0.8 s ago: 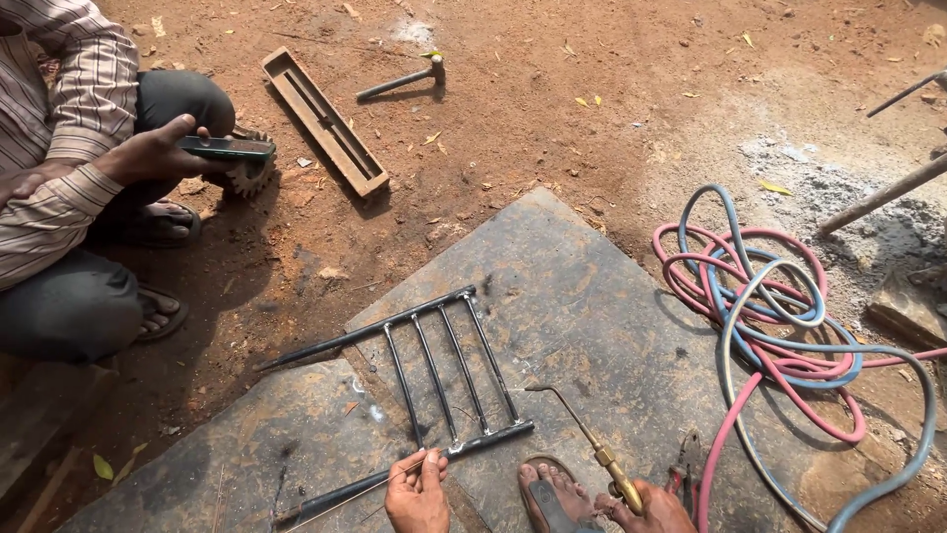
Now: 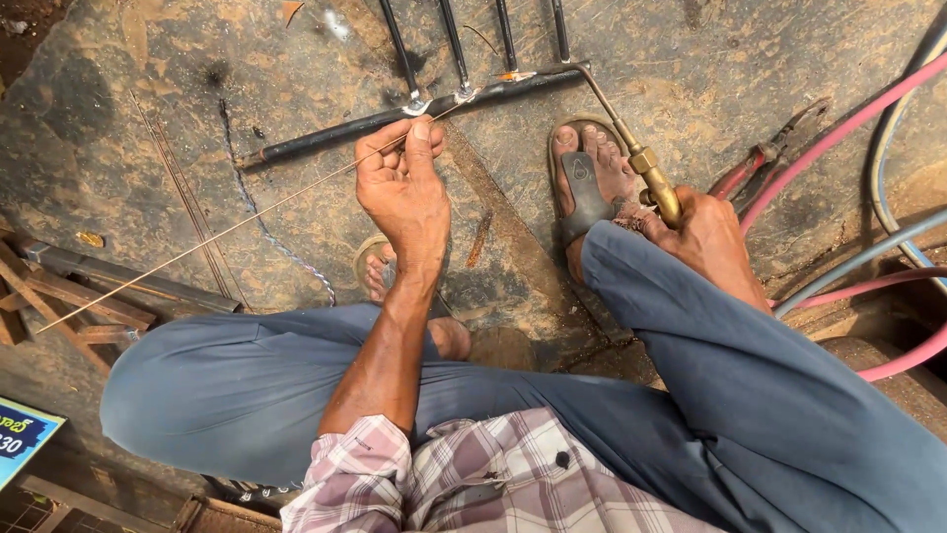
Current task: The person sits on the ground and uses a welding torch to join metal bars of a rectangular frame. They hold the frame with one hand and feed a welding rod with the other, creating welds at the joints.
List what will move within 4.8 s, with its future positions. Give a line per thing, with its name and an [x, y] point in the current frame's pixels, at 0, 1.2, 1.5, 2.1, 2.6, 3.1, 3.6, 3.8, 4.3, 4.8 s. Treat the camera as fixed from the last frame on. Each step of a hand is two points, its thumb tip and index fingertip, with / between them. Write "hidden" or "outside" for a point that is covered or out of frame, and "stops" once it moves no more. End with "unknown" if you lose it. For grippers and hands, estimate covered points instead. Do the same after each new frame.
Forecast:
brass gas welding torch: [642, 158] [628, 157] stops
thin copper-colored welding rod: [252, 218] [259, 221] [265, 224] [267, 227] stops
left hand: [416, 128]/[408, 122] [427, 137]/[420, 132] [431, 138]/[424, 133] stops
right hand: [650, 222]/[672, 220] [636, 206]/[643, 204] [638, 205]/[645, 200] [631, 200]/[641, 198] [634, 206]/[642, 199] [636, 207]/[640, 199] [630, 206]/[642, 203] stops

